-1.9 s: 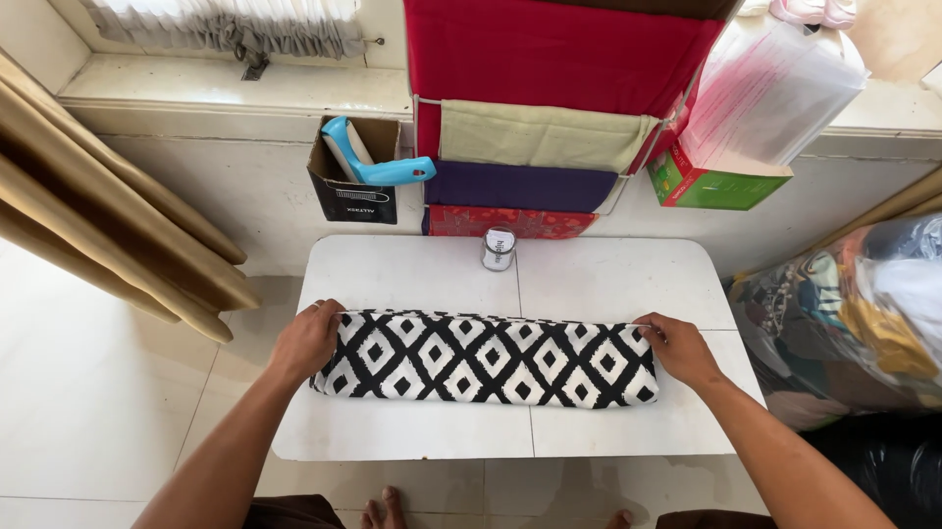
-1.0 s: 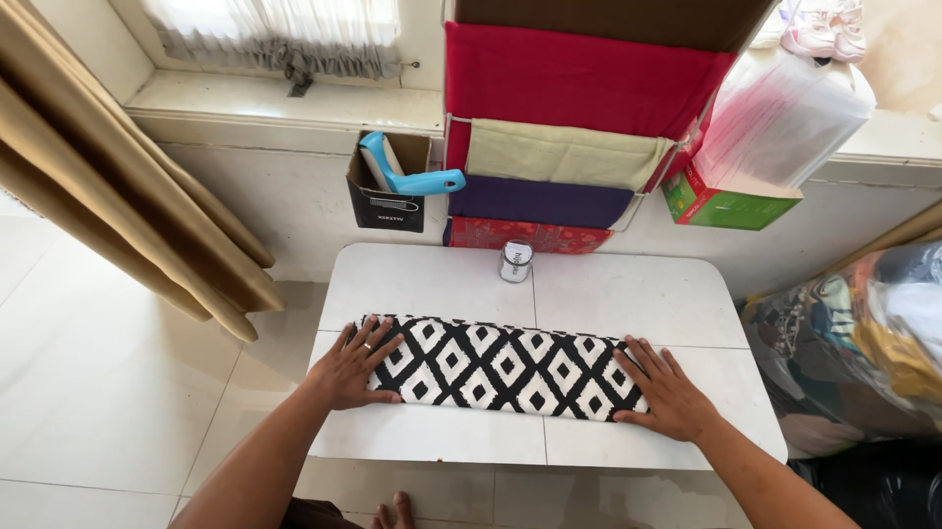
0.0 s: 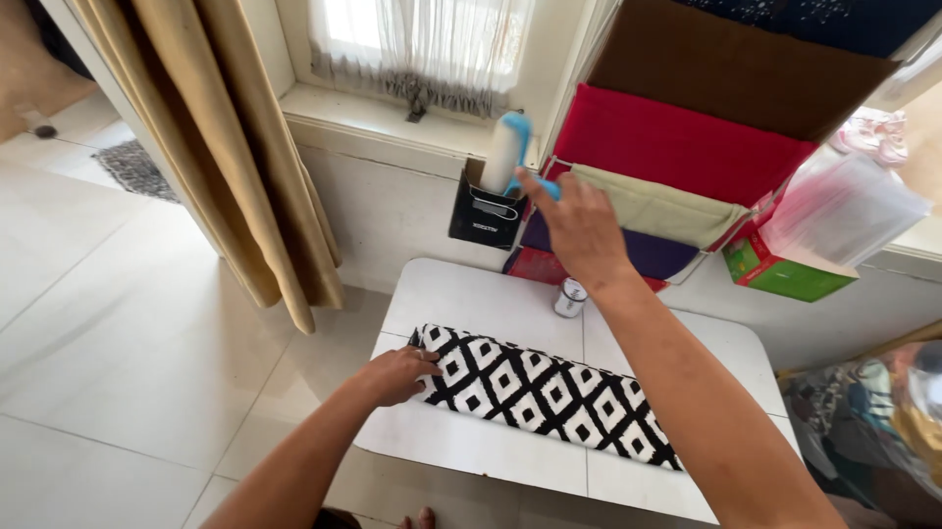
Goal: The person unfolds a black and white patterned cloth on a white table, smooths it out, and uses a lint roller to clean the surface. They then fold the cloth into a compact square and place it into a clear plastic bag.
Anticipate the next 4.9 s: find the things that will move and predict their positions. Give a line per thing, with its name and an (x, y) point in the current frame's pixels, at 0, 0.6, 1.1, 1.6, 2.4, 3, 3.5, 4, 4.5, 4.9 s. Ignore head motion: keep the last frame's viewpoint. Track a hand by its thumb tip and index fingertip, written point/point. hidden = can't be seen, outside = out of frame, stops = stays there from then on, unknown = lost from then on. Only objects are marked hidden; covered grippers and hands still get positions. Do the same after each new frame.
blue lint roller: (515, 162) (525, 365) (674, 417) (617, 396) (703, 414) (506, 384) (426, 370) (573, 380) (709, 413) (650, 422)
left hand: (419, 389)/(436, 377) (413, 396)/(430, 377) (406, 399)/(430, 375) (412, 393)/(430, 378) (393, 386)/(420, 361) (391, 362)/(402, 350) (397, 374)/(407, 365) (407, 388)/(412, 380) (400, 386)/(405, 378) (398, 383)/(398, 373)
right hand: (554, 206)/(524, 173) (557, 365)/(541, 346) (710, 424)/(689, 407) (659, 409)/(640, 389) (744, 433)/(720, 407) (534, 385)/(517, 372) (452, 366)/(437, 353) (609, 383)/(587, 367) (747, 419)/(726, 400) (699, 426)/(675, 409)

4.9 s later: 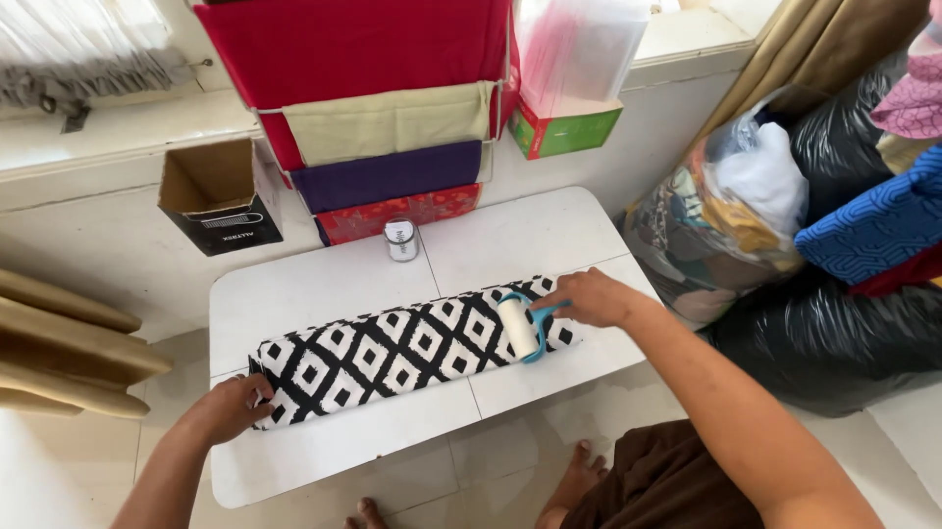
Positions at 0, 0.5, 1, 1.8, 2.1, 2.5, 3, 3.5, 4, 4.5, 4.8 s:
blue lint roller: (525, 325) (556, 309) (410, 356) (288, 353) (406, 328) (552, 296) (422, 237) (198, 175) (226, 179) stops
left hand: (267, 407)/(265, 397) (281, 404)/(281, 391) (258, 398)/(260, 379) (266, 422)/(275, 405) (281, 423)/(288, 406) (282, 415)/(288, 401) (286, 420)/(288, 404) (278, 426)/(283, 403) (285, 412)/(289, 396) (388, 337)/(385, 318) (450, 311)/(432, 290)
right hand: (559, 313)/(536, 306) (594, 301)/(573, 293) (455, 345)/(435, 337) (335, 338)/(314, 330) (449, 316)/(426, 307) (590, 294)/(566, 280) (494, 252)/(460, 214) (277, 166)/(249, 159) (524, 265)/(552, 240) (546, 305)/(565, 306) (556, 291)/(565, 291)

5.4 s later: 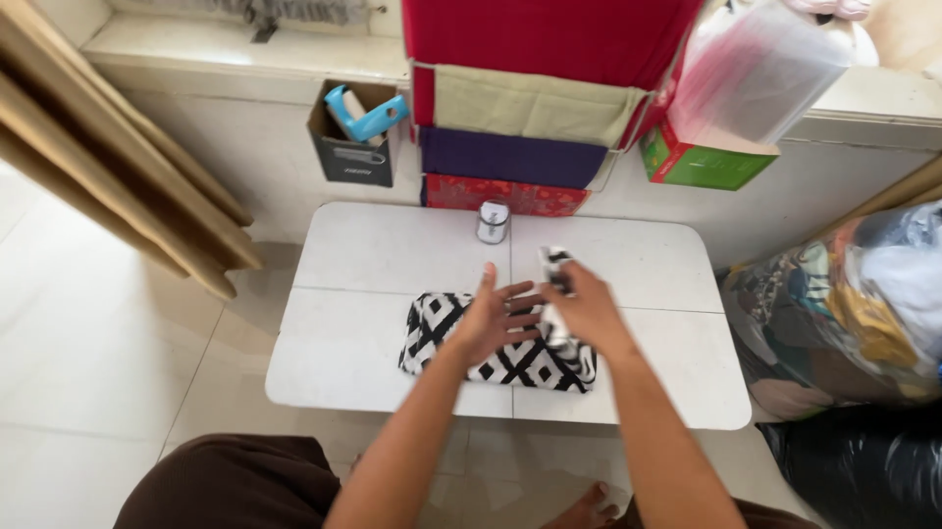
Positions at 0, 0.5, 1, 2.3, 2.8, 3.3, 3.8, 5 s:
black and white patterned cloth: (508, 341) (488, 341) (487, 338) stops
blue lint roller: (362, 116) (362, 116) (362, 116) (390, 32) (463, 293) (596, 340) (512, 353) (456, 313)
left hand: (491, 267)/(530, 284) (446, 304)/(431, 298) (464, 355)/(469, 316) (427, 358)/(434, 322) (425, 364)/(440, 321) (422, 361)/(435, 321) (417, 357)/(432, 316) (414, 350)/(428, 339)
right hand: (538, 292)/(549, 282) (511, 306)/(519, 292) (494, 353)/(510, 300) (466, 75)/(418, 43) (504, 287)/(499, 276) (634, 342)/(614, 327) (551, 357)/(534, 343) (491, 315)/(477, 301)

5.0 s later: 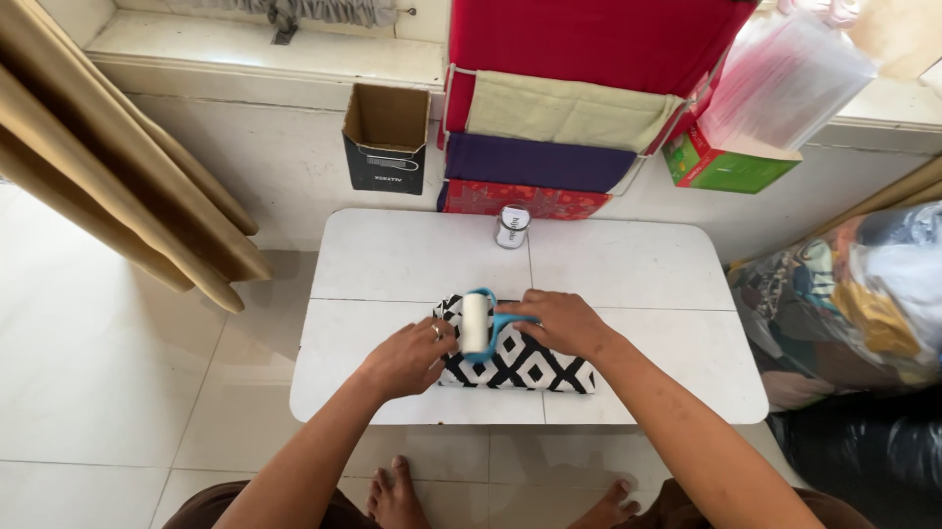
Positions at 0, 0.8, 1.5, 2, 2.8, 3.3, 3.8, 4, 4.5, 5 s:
black and white patterned cloth: (515, 350) (508, 339) (510, 341) (510, 341) (510, 341) (513, 347) (507, 347) (546, 347) (547, 358) (528, 358)
blue lint roller: (481, 323) (554, 391) (630, 287) (613, 250) (372, 120) (400, 121) stops
left hand: (435, 362)/(448, 350) (444, 396)/(460, 361) (451, 369)/(452, 335) (448, 362)/(452, 327) (435, 379)/(444, 340) (486, 356)/(499, 322) (539, 315)/(520, 289) (560, 318)/(535, 286) (528, 348)/(502, 317) (491, 343)/(495, 304)
right hand: (515, 323)/(498, 308) (576, 400)/(578, 377) (638, 315)/(649, 323) (629, 280)/(639, 281) (414, 138)/(403, 99) (590, 322)/(620, 328) (579, 343)/(585, 337) (593, 325)/(600, 318) (565, 324)/(564, 318) (522, 351)/(523, 315)

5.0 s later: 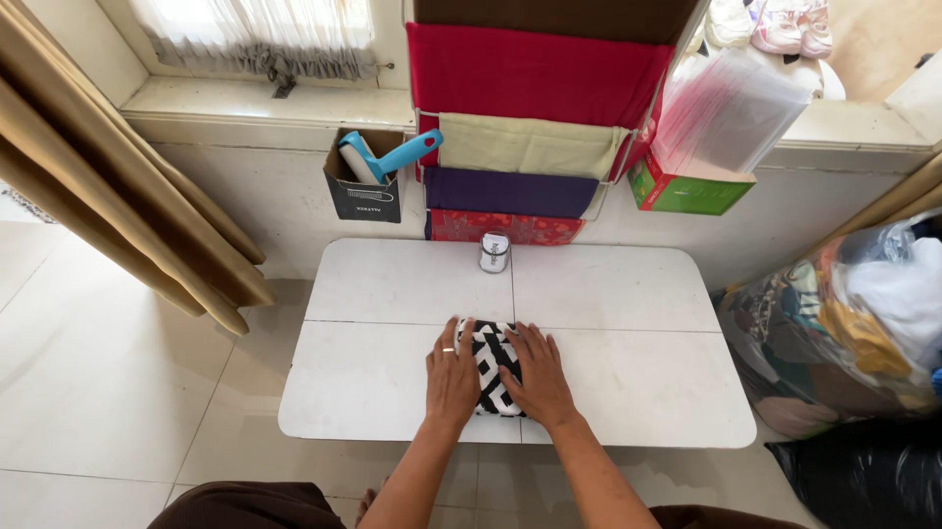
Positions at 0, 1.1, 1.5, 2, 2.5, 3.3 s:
blue lint roller: (381, 157) (381, 157) (351, 153) (439, 176) (492, 365) (562, 360)
left hand: (471, 357)/(474, 320) (460, 371)/(474, 336) (463, 378)/(480, 357) (467, 401)/(474, 356) (466, 400)/(468, 351) (459, 401)/(470, 360)
right hand: (500, 365)/(503, 331) (477, 339)/(474, 288) (408, 162)/(361, 135) (485, 219)/(477, 183) (528, 365)/(516, 349) (592, 360)/(573, 345)

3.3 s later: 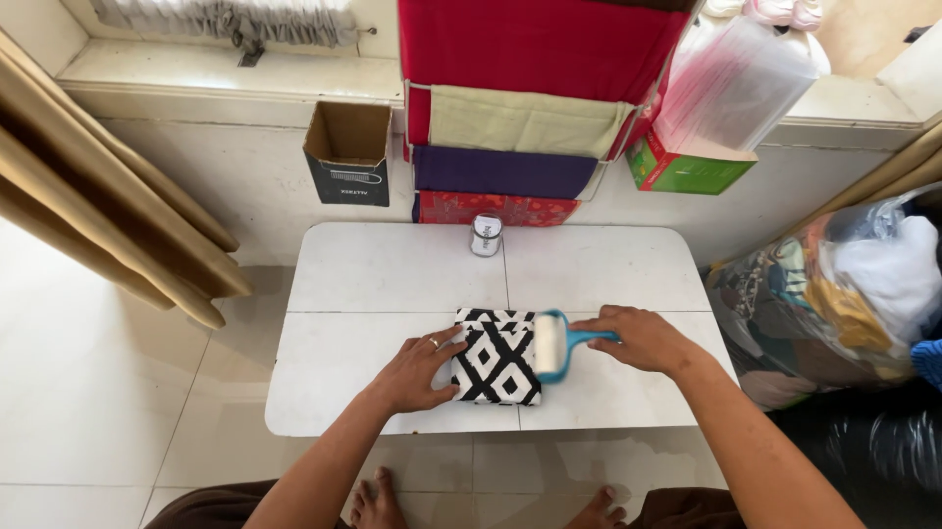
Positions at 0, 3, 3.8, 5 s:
blue lint roller: (558, 344) (369, 140) stops
clear plastic bag: hidden outside (491, 272) (437, 296)
left hand: (455, 389)/(465, 347) (492, 348)/(484, 298) (463, 284)/(454, 269) (379, 288)/(370, 274)
right hand: (590, 343)/(569, 329) (937, 61)/(929, 64) (611, 240)/(526, 257) (516, 275)/(514, 269)

